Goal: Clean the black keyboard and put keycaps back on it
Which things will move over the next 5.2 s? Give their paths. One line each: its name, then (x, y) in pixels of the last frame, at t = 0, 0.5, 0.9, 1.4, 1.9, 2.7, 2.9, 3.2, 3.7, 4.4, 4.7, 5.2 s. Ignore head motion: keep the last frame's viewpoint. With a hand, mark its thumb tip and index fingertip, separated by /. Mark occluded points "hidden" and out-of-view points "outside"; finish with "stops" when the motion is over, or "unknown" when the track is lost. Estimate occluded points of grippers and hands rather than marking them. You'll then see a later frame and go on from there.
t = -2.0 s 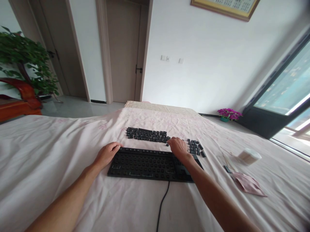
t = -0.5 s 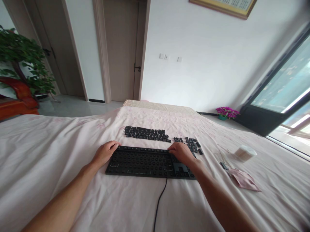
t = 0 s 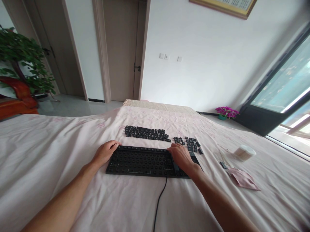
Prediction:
right hand: (171, 151)/(169, 154) (176, 156)/(168, 153) (199, 150)/(195, 146) (198, 154)/(193, 149) (199, 154)/(193, 150) (199, 155)/(194, 149) (199, 155)/(193, 150) (199, 154)/(193, 150) (199, 154)/(193, 150) (197, 152)/(193, 148) (183, 139)/(179, 139) (178, 137)/(176, 138)

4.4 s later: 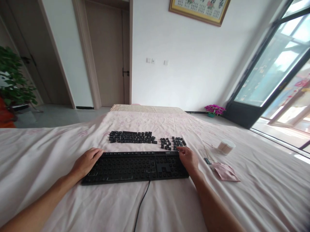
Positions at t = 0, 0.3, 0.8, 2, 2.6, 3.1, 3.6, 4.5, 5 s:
black keycap: hidden hidden hidden (159, 143) (157, 152) stops
right hand: (180, 150)/(177, 147) (167, 139)/(164, 139) (163, 137)/(161, 139) (161, 143)/(159, 142) (157, 151)/(156, 152) stops

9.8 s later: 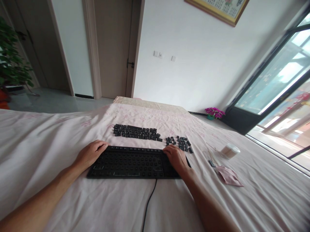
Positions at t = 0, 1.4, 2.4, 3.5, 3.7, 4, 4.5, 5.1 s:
right hand: (166, 151)/(163, 151) (164, 150)/(161, 152) (165, 151)/(162, 151) (164, 150)/(161, 151) (164, 150)/(161, 151) (164, 151)/(159, 151) (170, 158)/(161, 151) (176, 138)/(173, 137)

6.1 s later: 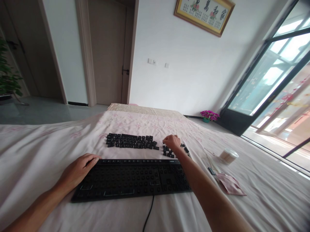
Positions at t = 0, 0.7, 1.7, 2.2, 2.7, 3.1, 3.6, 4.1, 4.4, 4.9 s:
black keycap: hidden (160, 144) (145, 170) (141, 170) (140, 170) (140, 169) (139, 169) (139, 169) (139, 170) (167, 161)
left hand: (98, 158)/(100, 160) (98, 158)/(100, 159) (144, 174)/(148, 169) (140, 171)/(140, 168) (139, 171)/(141, 168) (138, 171)/(139, 169) (139, 170)/(138, 167) (139, 171)/(137, 168) (140, 171)/(137, 167) (103, 156)/(104, 153)
right hand: (165, 142)/(165, 142) (161, 143)/(161, 143) (145, 170)/(144, 167) (142, 169)/(140, 170) (143, 169)/(141, 172) (142, 168)/(140, 167) (142, 170)/(139, 169) (142, 172)/(138, 168) (143, 171)/(138, 169) (168, 160)/(166, 160)

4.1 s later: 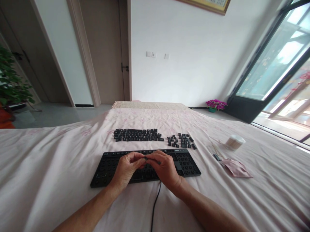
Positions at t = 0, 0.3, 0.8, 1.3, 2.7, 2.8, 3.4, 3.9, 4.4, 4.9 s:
black keycap: (146, 158) (146, 159) (172, 150) (170, 151) (170, 152) (170, 152) hidden hidden hidden (170, 152)
left hand: (146, 159)/(144, 157) (146, 159)/(144, 156) (113, 149)/(113, 147) (111, 151)/(112, 150) stops
right hand: (148, 160)/(144, 157) (149, 159)/(145, 158) (173, 149)/(171, 149) (171, 150)/(169, 149) (171, 150)/(169, 150) (171, 149)/(169, 150) (172, 154)/(169, 153) (173, 155)/(170, 156) (174, 156)/(171, 157) (171, 150)/(168, 151)

